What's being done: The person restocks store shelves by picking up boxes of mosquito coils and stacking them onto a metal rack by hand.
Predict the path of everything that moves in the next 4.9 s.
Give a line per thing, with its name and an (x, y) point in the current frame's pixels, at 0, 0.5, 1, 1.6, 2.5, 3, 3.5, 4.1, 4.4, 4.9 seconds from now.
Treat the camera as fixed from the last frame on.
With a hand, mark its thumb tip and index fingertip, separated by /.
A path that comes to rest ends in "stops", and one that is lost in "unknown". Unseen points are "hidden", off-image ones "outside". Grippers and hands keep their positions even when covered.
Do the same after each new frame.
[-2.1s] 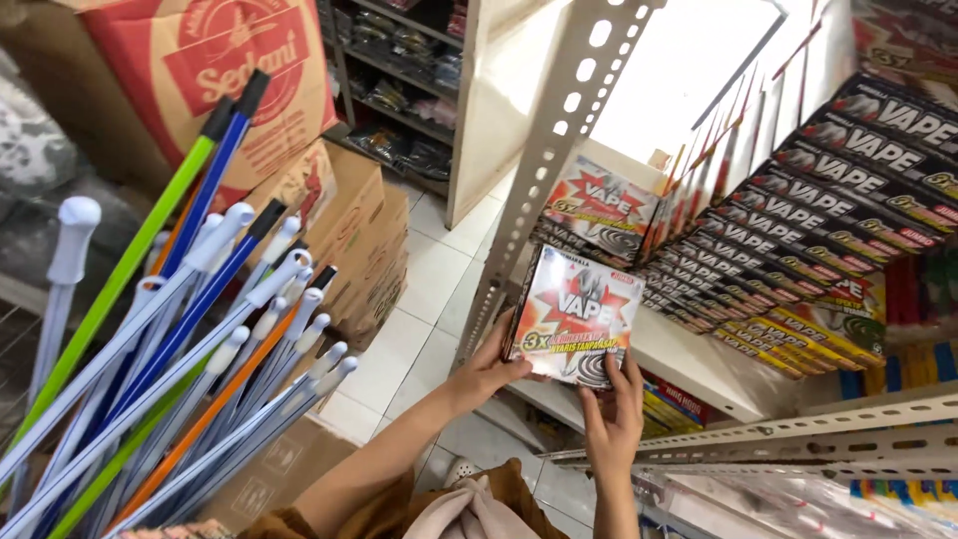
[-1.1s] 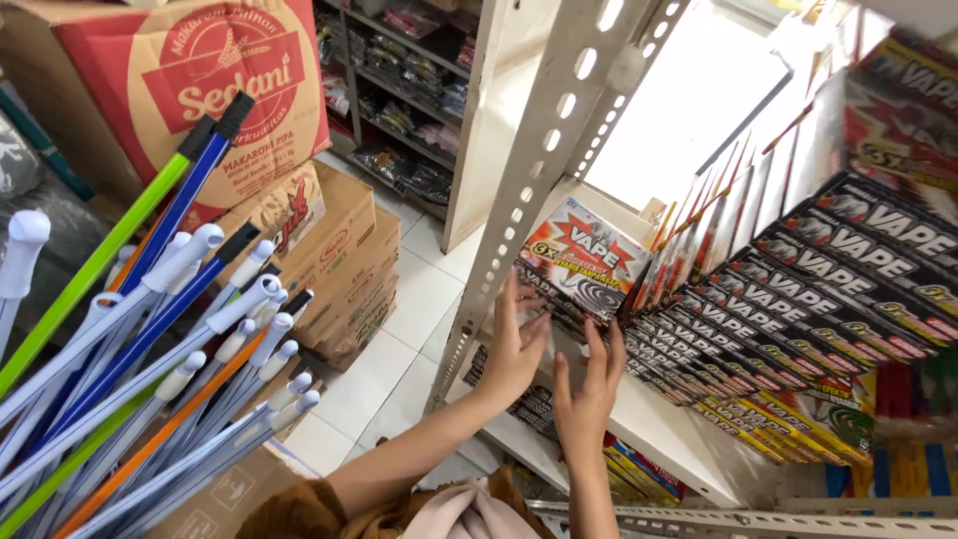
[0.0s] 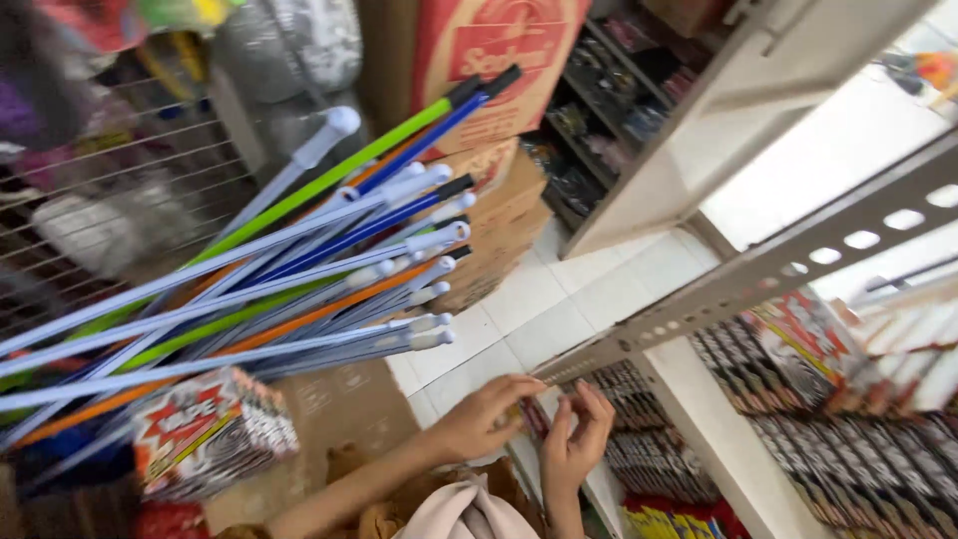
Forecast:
VAPE mosquito coil boxes: (192, 430) (192, 430) (242, 414) (263, 446) (436, 436) (736, 428) (844, 406) (851, 347) (869, 338) (884, 332)
left hand: (515, 420)/(537, 385) (205, 454)/(177, 435) (263, 453)/(246, 454) (281, 478)/(273, 438) (404, 452)/(408, 407) (634, 451)/(654, 363) (710, 427)/(722, 336) (719, 367)/(696, 309) (743, 375)/(741, 323) (734, 376)/(775, 320)
right hand: (564, 403)/(578, 383) (329, 420)/(323, 392) (320, 422)/(329, 402) (231, 518)/(220, 456) (490, 455)/(518, 417) (679, 488)/(732, 473) (766, 485)/(821, 461) (750, 433)/(799, 430) (743, 416)/(801, 407) (749, 414)/(814, 397)

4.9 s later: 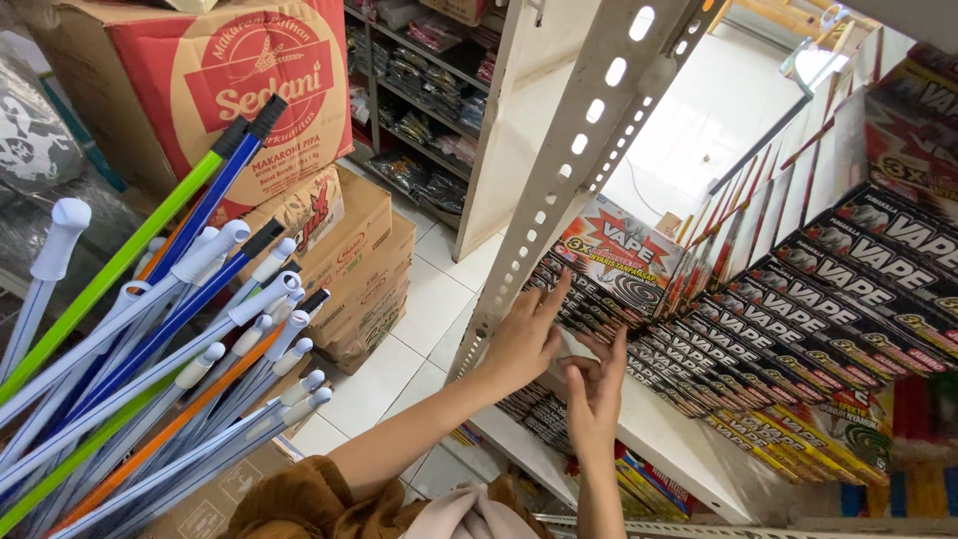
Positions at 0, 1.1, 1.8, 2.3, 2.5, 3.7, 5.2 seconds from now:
VAPE mosquito coil boxes: (617, 260) hidden hidden hidden hidden (654, 253) hidden
VAPE mosquito coil boxes: outside outside outside outside outside (595, 386) (644, 236)
left hand: (555, 334)/(563, 273) outside outside outside outside (513, 395)/(529, 335) (594, 317)/(578, 248)
right hand: (572, 366)/(619, 328) outside (239, 527)/(250, 498) outside/(209, 520) outside (581, 450)/(625, 416) (649, 307)/(666, 300)

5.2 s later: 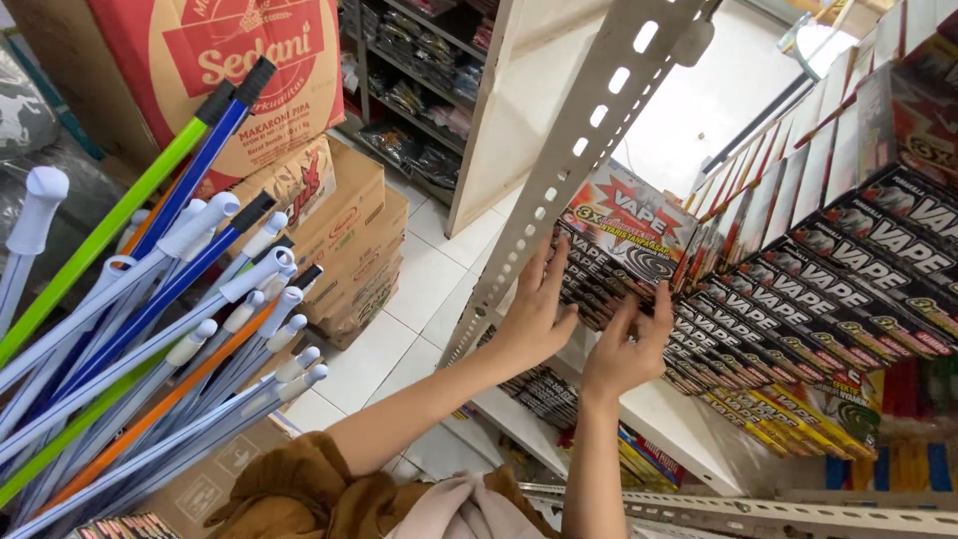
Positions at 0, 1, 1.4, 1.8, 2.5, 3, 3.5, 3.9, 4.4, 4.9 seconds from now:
VAPE mosquito coil boxes: (626, 225) hidden hidden hidden hidden (644, 229) (644, 229) (644, 229) (644, 229) hidden
VAPE mosquito coil boxes: outside outside outside outside outside (327, 494) (568, 361) (611, 304) (629, 272) (653, 226)
left hand: (573, 309)/(558, 237) outside outside outside outside/(203, 528) (300, 526)/(309, 463) (491, 418)/(492, 322) (543, 354)/(540, 266) (570, 337)/(545, 276) (595, 315)/(604, 249)
right hand: (630, 299)/(648, 292) (269, 503)/(272, 480) (192, 532)/(195, 493) outside/(206, 523) (237, 507)/(243, 453) (377, 498)/(412, 448) (551, 434)/(589, 409) (590, 386)/(636, 380) (615, 359)/(651, 359) (631, 321)/(679, 304)

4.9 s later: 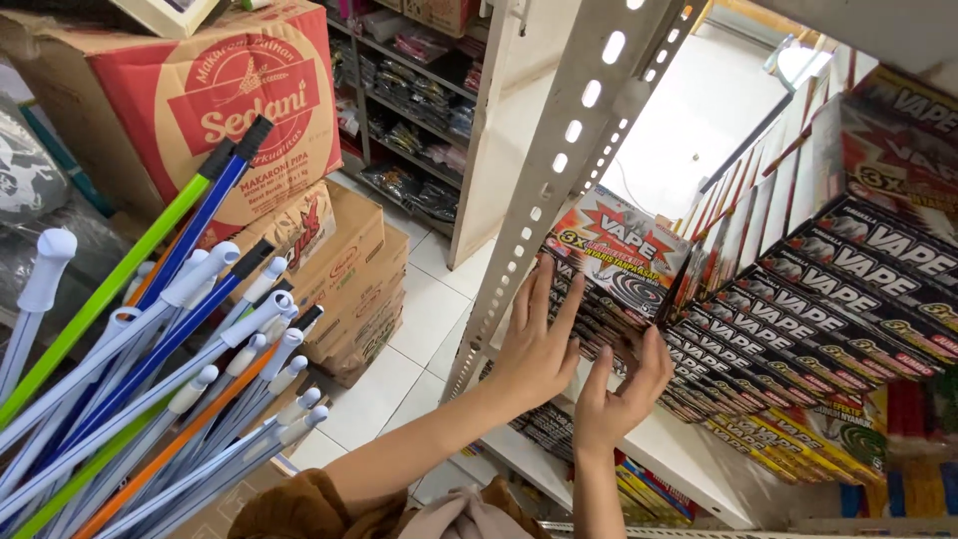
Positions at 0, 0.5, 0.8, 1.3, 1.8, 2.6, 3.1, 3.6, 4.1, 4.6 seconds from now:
VAPE mosquito coil boxes: outside outside outside outside outside outside (209, 538) (389, 477) (599, 362) (628, 287)
left hand: (575, 343)/(576, 278) (556, 385)/(575, 341) (411, 478)/(425, 444) outside outside outside outside/(221, 521) (353, 531)/(363, 453) (525, 409)/(528, 331) (568, 355)/(547, 275)
right hand: (610, 349)/(654, 329) (569, 385)/(598, 358) (425, 452)/(431, 419) outside outside outside/(242, 534) outside/(210, 496) (443, 483)/(467, 434) (588, 429)/(643, 389) (642, 362)/(674, 352)

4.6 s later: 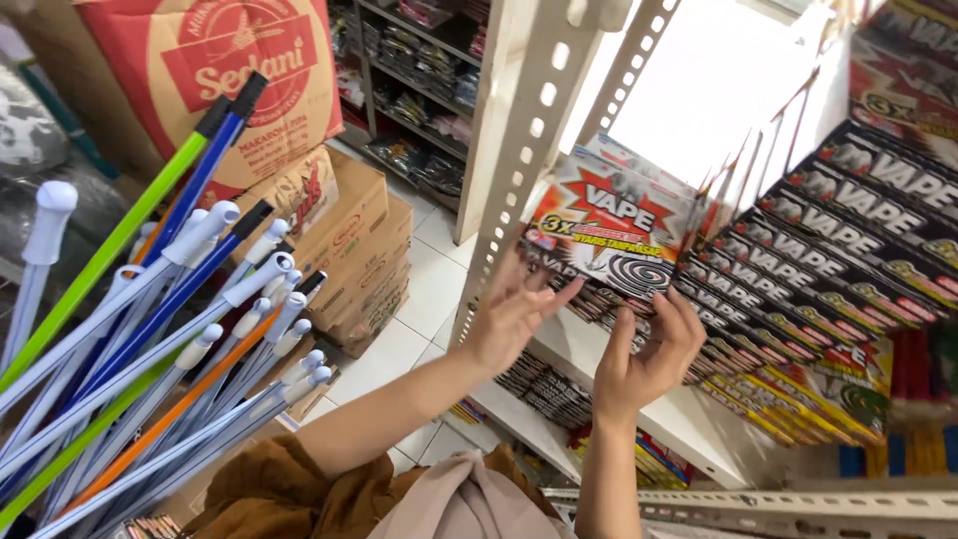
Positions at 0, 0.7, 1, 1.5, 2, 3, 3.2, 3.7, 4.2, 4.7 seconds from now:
VAPE mosquito coil boxes: (611, 225) (633, 199) (634, 190) (630, 204) stops
VAPE mosquito coil boxes: outside outside outside outside outside (171, 527) (180, 530) (206, 511) (252, 486) (445, 438)
left hand: (550, 298)/(534, 221) (591, 297)/(563, 210) (596, 286)/(574, 198) (464, 377)/(466, 316) (302, 489)/(276, 438) outside/(159, 536) outside outside/(202, 515) (239, 519)/(243, 477) (401, 454)/(416, 395)
right hand: (628, 309)/(660, 298) (634, 299)/(665, 274) (621, 297)/(665, 264) (476, 371)/(493, 331) (310, 476)/(295, 434) (240, 536)/(233, 503) (243, 527)/(241, 497) outside outside/(197, 502) (443, 491)/(483, 450)

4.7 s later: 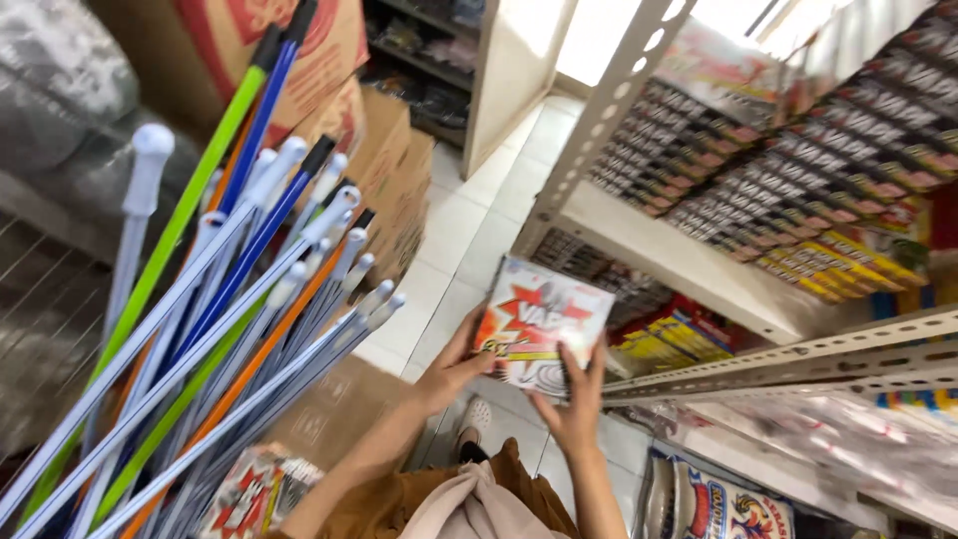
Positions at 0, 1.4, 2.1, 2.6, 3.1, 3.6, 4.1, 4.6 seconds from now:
VAPE mosquito coil boxes: (542, 328) (723, 61) (744, 51) hidden hidden hidden hidden hidden
VAPE mosquito coil boxes: (251, 497) (251, 497) (251, 497) (251, 497) (251, 497) (299, 464) (295, 479) (313, 457)
left hand: (490, 357)/(488, 306) (696, 143)/(647, 67) (697, 174)/(688, 70) (496, 356)/(492, 323) (353, 476)/(304, 478) (330, 486)/(294, 496) (304, 488)/(305, 469) (338, 458)/(337, 432)
right hand: (528, 387)/(565, 343) (744, 159)/(762, 148) (701, 185)/(719, 159) (526, 324)/(522, 304) (398, 428)/(378, 402) (362, 457)/(350, 422) (342, 465)/(339, 431) (323, 415)/(315, 359)

